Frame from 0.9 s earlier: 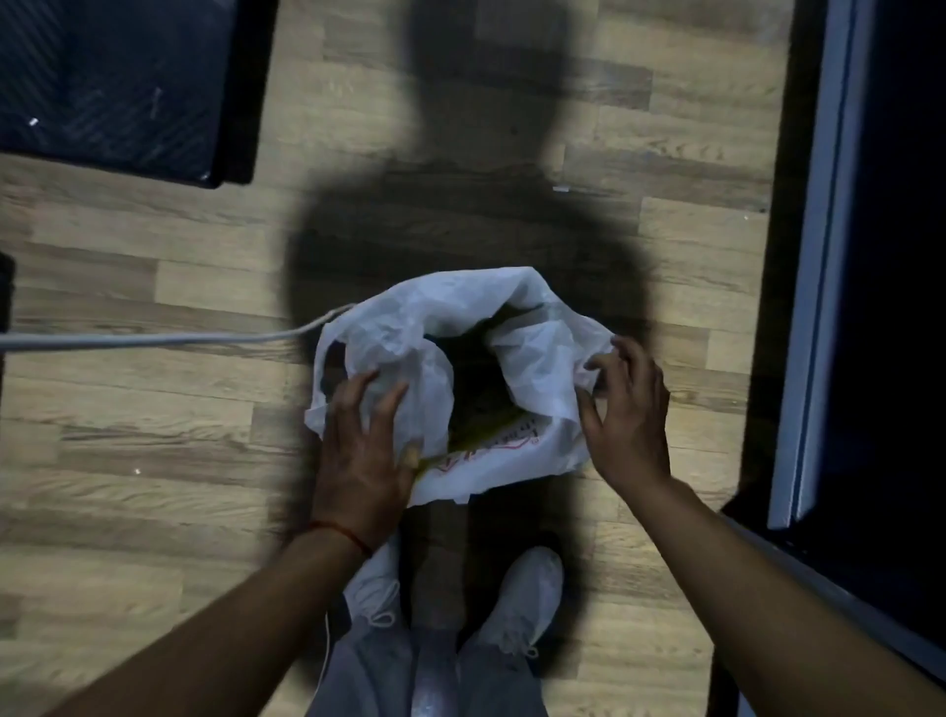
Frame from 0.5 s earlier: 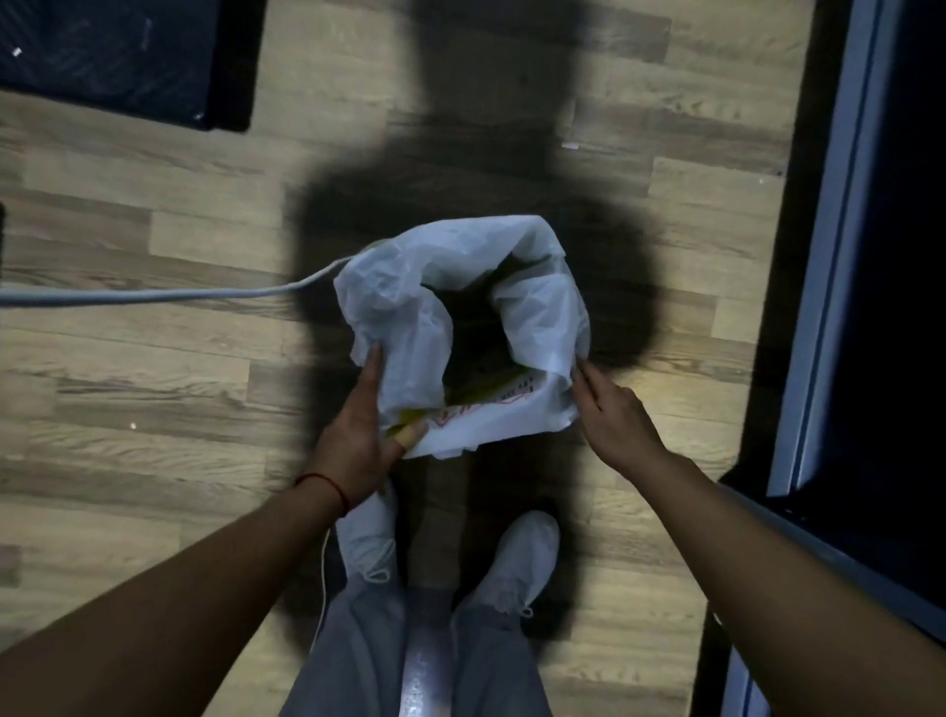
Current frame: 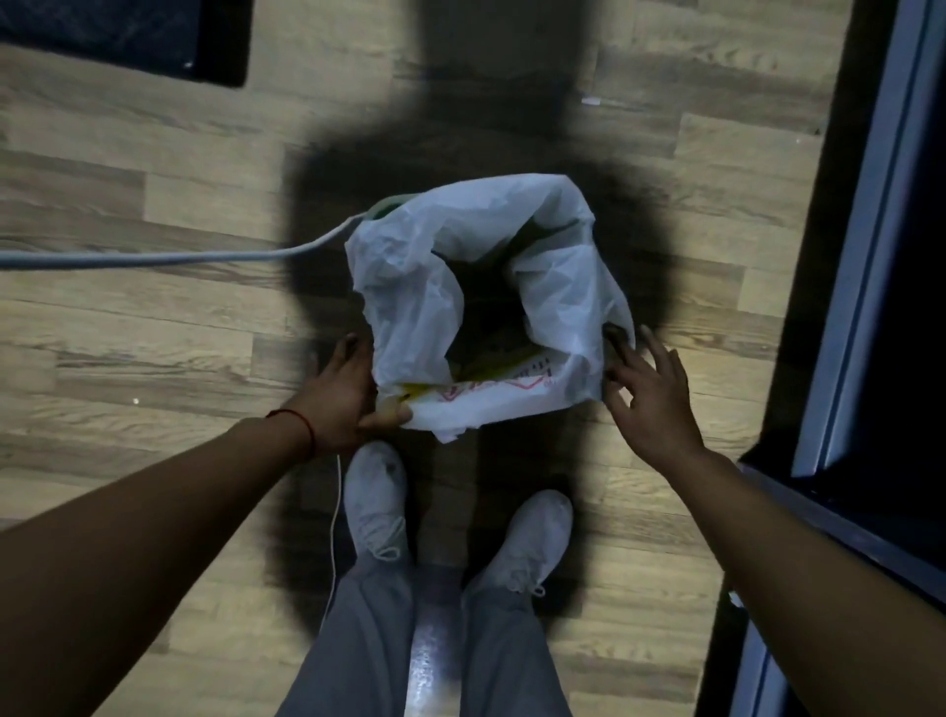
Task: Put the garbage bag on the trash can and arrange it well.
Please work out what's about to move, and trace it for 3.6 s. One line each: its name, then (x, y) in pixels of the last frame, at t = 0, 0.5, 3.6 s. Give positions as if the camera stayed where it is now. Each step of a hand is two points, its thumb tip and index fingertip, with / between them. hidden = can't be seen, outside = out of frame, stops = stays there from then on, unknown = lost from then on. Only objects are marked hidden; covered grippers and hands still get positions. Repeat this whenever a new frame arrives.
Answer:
left hand: (413, 406)/(393, 345) (384, 403)/(388, 341) (439, 287)/(429, 233)
right hand: (600, 376)/(597, 358) (567, 369)/(585, 310) (440, 339)/(455, 315)

